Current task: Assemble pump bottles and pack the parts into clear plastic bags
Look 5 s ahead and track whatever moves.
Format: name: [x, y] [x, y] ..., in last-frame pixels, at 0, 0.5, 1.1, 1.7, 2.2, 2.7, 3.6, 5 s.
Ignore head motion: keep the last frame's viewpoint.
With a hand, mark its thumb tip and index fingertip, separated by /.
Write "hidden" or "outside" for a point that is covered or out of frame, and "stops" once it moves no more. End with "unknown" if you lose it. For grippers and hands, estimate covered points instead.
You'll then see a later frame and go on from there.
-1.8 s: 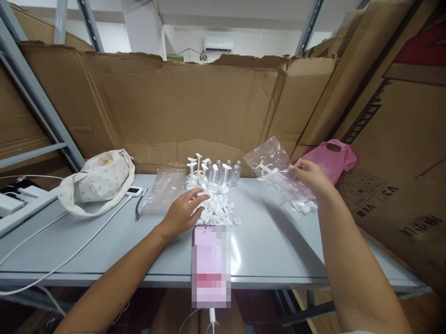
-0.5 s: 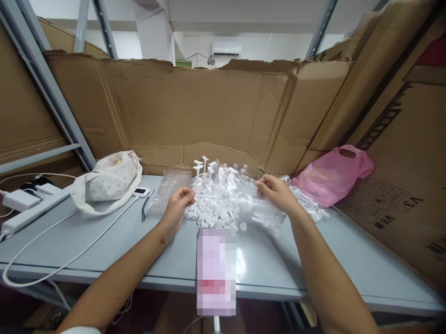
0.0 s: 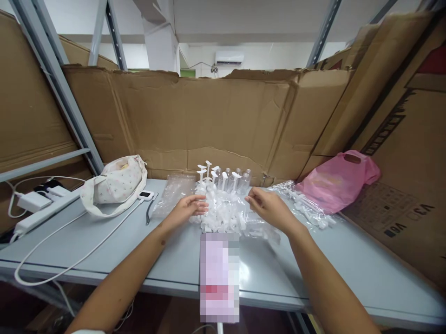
clear plastic bag: [240, 212] [234, 219] [233, 188] [238, 183] [260, 175] [258, 175] [255, 175] [266, 170]
clear pump bottle barrel: [236, 208] [234, 216] [233, 191] [222, 186] [178, 173] [182, 191] [179, 193] [179, 193]
white pump plunger: hidden hidden [210, 201] [200, 194] [162, 183] [164, 191] [167, 206] [167, 206]
left hand: [205, 201]/[207, 199] [213, 226]/[220, 217] [210, 205]/[208, 187] [200, 196]/[202, 188] [167, 185]/[167, 175] [174, 203]/[176, 196] [223, 215]/[225, 207] [220, 217]/[224, 209]
right hand: [247, 198]/[254, 204] [241, 203]/[245, 209] [259, 190]/[264, 176] [263, 184]/[259, 185] [284, 178]/[283, 179] [279, 180]/[280, 175] [278, 186]/[284, 174] [288, 181]/[289, 177]

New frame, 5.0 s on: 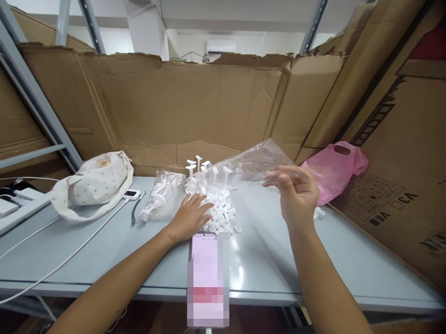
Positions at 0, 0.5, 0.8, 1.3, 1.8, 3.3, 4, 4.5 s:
clear plastic bag: [256, 164] [245, 170] [234, 175] [226, 180] [209, 246] [202, 271] [220, 260] [218, 237]
left hand: [210, 215]/[214, 206] [207, 213]/[209, 196] [201, 204]/[198, 199] [177, 190]/[191, 188] [196, 197]/[194, 199] [207, 214]/[205, 224] [199, 203]/[192, 213] [180, 186]/[182, 195]
right hand: [279, 175]/[280, 171] [273, 174]/[275, 178] [261, 182]/[254, 173] [226, 214]/[219, 204] [225, 208]/[221, 209] [208, 219]/[211, 223] [224, 203]/[228, 210] [241, 190]/[243, 197]

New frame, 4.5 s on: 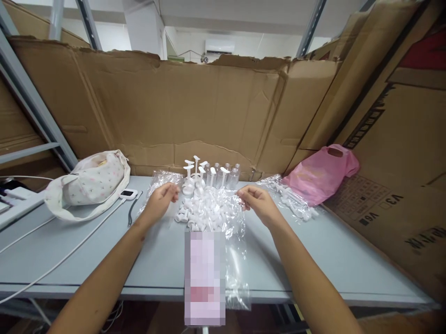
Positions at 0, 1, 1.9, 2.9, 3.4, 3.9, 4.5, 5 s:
clear plastic bag: [215, 237] [205, 242] [210, 191] [212, 173] [214, 171] [213, 168] [208, 176] [198, 176]
left hand: [178, 186]/[180, 195] [183, 193]/[184, 199] [194, 200]/[193, 206] [203, 208]/[198, 199] [203, 205]/[195, 196] [194, 198]/[195, 192] [188, 197]/[186, 189] [164, 199]/[159, 188]
right hand: [238, 191]/[240, 198] [223, 201]/[226, 208] [227, 197]/[225, 202] [217, 206]/[217, 201] [214, 209]/[215, 208] [221, 203]/[218, 202] [223, 201]/[220, 200] [217, 197]/[211, 196]

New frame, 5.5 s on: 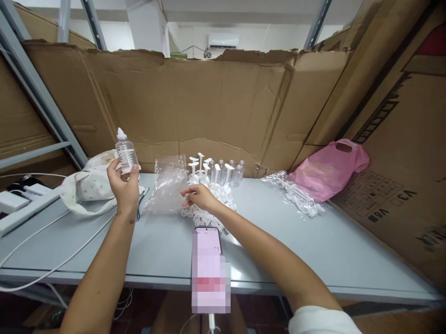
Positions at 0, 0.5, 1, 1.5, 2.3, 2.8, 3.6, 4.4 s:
clear pump bottle barrel: [172, 180] [172, 175] [203, 189] [216, 195] [215, 195] [219, 191] [225, 192] [213, 206]
white pump plunger: [163, 197] [166, 195] [179, 214] [242, 180] [242, 185] [245, 182] [252, 184] [198, 191]
right hand: [187, 196]/[178, 196] [186, 193]/[181, 188] [209, 194]/[199, 181] [213, 196]/[213, 199] [214, 200]/[213, 192] [217, 197]/[215, 192] [223, 198]/[222, 185] [206, 212]/[205, 198]

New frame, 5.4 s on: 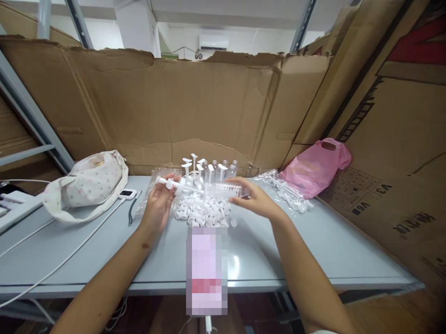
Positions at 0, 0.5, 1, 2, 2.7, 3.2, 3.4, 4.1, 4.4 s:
clear pump bottle barrel: [224, 190] [250, 174] [243, 170] hidden [243, 170] stops
white pump plunger: [166, 182] [178, 183] [183, 186] [238, 177] [231, 178] stops
clear plastic bag: [284, 191] [284, 191] [284, 191] [284, 191] [284, 191] [284, 191] [268, 192] [237, 193] [229, 202]
clear bottle with white pump: [286, 191] [286, 191] [286, 191] [286, 191] [286, 191] [286, 191] [269, 188] [234, 183] [227, 194]
left hand: [174, 184]/[174, 177] [186, 191]/[182, 174] [190, 195]/[190, 183] [198, 206]/[201, 199] [199, 208]/[204, 206] [200, 211]/[205, 212] [201, 210]/[205, 211] [189, 201]/[196, 194] [190, 199]/[187, 202]
right hand: [231, 199]/[227, 183] [249, 177]/[254, 169] [236, 174]/[239, 170] [238, 164]/[238, 165] [254, 165]/[258, 166] unknown

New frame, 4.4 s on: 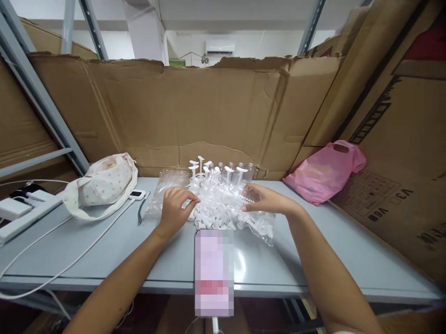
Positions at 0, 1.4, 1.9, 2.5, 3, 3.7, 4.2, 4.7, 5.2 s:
clear plastic bag: [236, 204] [224, 208] [220, 181] [236, 178] [248, 171] [262, 163] [274, 157] [214, 241] [213, 261]
clear bottle with white pump: [233, 196] [219, 206] [211, 185] [208, 186] [192, 183] [169, 186] [173, 189] [167, 195] [167, 195]
left hand: [197, 200]/[194, 202] [206, 213]/[212, 203] [197, 195]/[200, 187] [194, 195]/[195, 189] [176, 189]/[177, 183] [160, 193]/[163, 188] [175, 195]/[173, 194] [183, 187]/[199, 193] [201, 198]/[197, 206]
right hand: [243, 209]/[247, 198] [228, 219]/[222, 197] [243, 185]/[235, 180] [271, 174]/[260, 173] [286, 172]/[275, 168] [296, 169]/[284, 162] [323, 169]/[308, 160] [247, 188]/[237, 191] [228, 200]/[228, 205]

